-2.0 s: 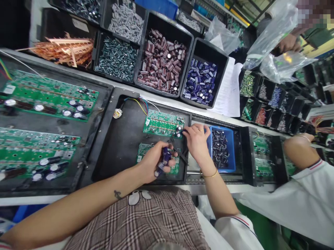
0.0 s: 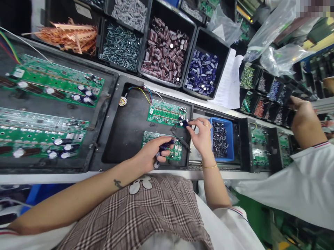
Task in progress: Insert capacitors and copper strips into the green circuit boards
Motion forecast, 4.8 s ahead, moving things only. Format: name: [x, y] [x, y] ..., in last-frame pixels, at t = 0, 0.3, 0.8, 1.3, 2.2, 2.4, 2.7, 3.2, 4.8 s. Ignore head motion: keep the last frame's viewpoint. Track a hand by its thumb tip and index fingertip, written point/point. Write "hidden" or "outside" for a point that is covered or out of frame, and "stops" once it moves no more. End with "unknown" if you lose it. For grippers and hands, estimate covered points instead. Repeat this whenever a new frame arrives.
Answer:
handful of blue capacitors: [163, 151] [163, 152] [167, 182] [164, 179] [163, 183] [164, 181] [166, 180] [167, 176] hidden
left hand: [173, 139]/[173, 141] [172, 142]/[173, 144] [178, 171]/[180, 177] [178, 167]/[179, 168] [177, 173]/[178, 175] [177, 169]/[175, 175] [177, 165]/[178, 175] [175, 167]/[180, 173] unknown
right hand: [189, 126]/[189, 124] [186, 127]/[183, 127] [185, 154]/[180, 149] [181, 158]/[174, 150] [184, 165]/[174, 160] [179, 167]/[173, 160] [182, 172]/[178, 163] [189, 159]/[182, 152] [188, 163]/[186, 160]

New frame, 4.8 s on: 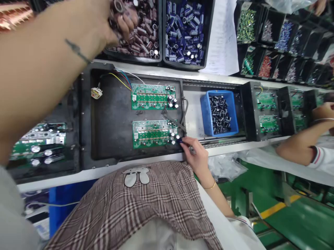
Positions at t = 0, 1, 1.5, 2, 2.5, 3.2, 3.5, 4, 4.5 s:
handful of brown capacitors: hidden [136, 144] [130, 140] [126, 136] [127, 144] [124, 142] [124, 127] [118, 127] [145, 154]
right hand: [184, 145]/[181, 142] [158, 115]/[152, 112] [156, 104]/[154, 104] [137, 117]/[133, 112] [141, 103]/[145, 103] [125, 115]/[122, 113] [128, 103]/[130, 104] [124, 108]/[127, 107] [150, 142]/[148, 137]

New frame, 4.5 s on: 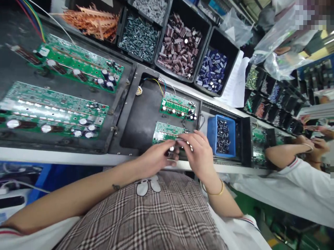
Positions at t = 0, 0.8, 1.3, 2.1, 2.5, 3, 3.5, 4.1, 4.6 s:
black tray with two green circuit boards: [158, 117] [158, 117] [158, 117] [158, 117] [158, 117] [158, 117] [165, 122] [177, 118] outside
black tray with two populated circuit boards: [57, 85] [57, 85] [57, 85] [57, 85] [57, 85] [57, 85] [20, 76] outside hidden
handful of brown capacitors: [172, 151] [166, 168] [162, 166] [158, 159] [156, 159] hidden hidden hidden hidden
left hand: [177, 141]/[178, 148] [170, 157]/[174, 165] [162, 153]/[168, 164] [157, 153]/[161, 167] [156, 155]/[162, 166] [149, 165]/[152, 168] [129, 124]/[144, 111] [109, 103]/[128, 80] unknown
right hand: [178, 142]/[176, 137] [180, 151]/[172, 148] [168, 149]/[166, 146] [168, 152]/[161, 148] [158, 155]/[155, 150] [156, 147]/[155, 144] [199, 131]/[206, 122] [229, 135]/[232, 117] [92, 120]/[124, 86]

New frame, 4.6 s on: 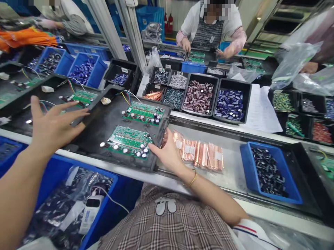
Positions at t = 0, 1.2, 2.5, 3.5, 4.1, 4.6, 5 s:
black tray with two green circuit boards: [125, 131] [147, 120] stops
black tray with two populated circuit boards: [55, 106] [100, 95] [100, 95] hidden hidden hidden hidden
black tray with two green circuit boards: [321, 177] [300, 168] [193, 148] stops
bunch of copper strips: hidden [153, 94] [190, 118] [188, 139] [177, 138] [181, 134] [183, 135]
single copper strip: hidden hidden hidden [227, 128] [205, 130] [203, 130] [206, 130]
left hand: [86, 120]/[88, 114] [160, 93]/[157, 91] unknown
right hand: [150, 145]/[165, 125] [257, 181]/[262, 184] [193, 121]/[188, 112] [221, 131]/[216, 130] [201, 130]/[197, 132] [198, 130]/[195, 132] [194, 134]/[193, 134]

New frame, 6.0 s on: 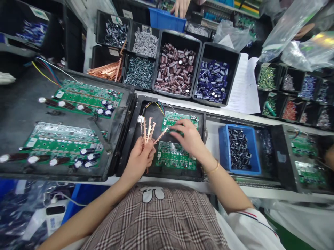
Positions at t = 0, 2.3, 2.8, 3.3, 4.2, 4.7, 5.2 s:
left hand: [156, 141]/[153, 145] [126, 51]/[107, 47] [127, 51]/[118, 52] [114, 62]/[97, 53] [144, 67]/[139, 64] [176, 78]/[175, 68] [193, 78]/[189, 63]
right hand: [170, 132]/[168, 131] [202, 148]/[199, 149] [199, 149]/[196, 150] [191, 156]/[189, 154] [172, 163]/[165, 159] [176, 158]/[168, 156] [162, 167]/[159, 165]

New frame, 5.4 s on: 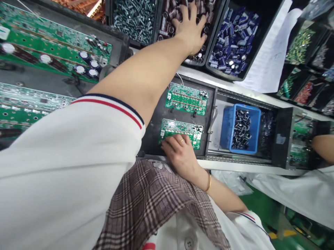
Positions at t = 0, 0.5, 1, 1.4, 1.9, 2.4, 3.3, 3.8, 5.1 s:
handful of brown capacitors: hidden hidden outside outside [175, 141] [170, 135] [165, 130] [156, 136] [152, 130]
left hand: [208, 37]/[204, 16] [207, 28]/[208, 16] outside outside [182, 130]/[185, 135] [179, 123]/[182, 127] [164, 122]/[173, 118] [165, 119]/[168, 118] [155, 114]/[159, 112]
right hand: [162, 150]/[160, 147] [220, 84]/[214, 79] [200, 63]/[194, 61] [212, 68]/[204, 60] [197, 109]/[190, 108] [194, 109]/[187, 108] [182, 106]/[175, 105] [177, 110]/[167, 104] [169, 102]/[166, 101]

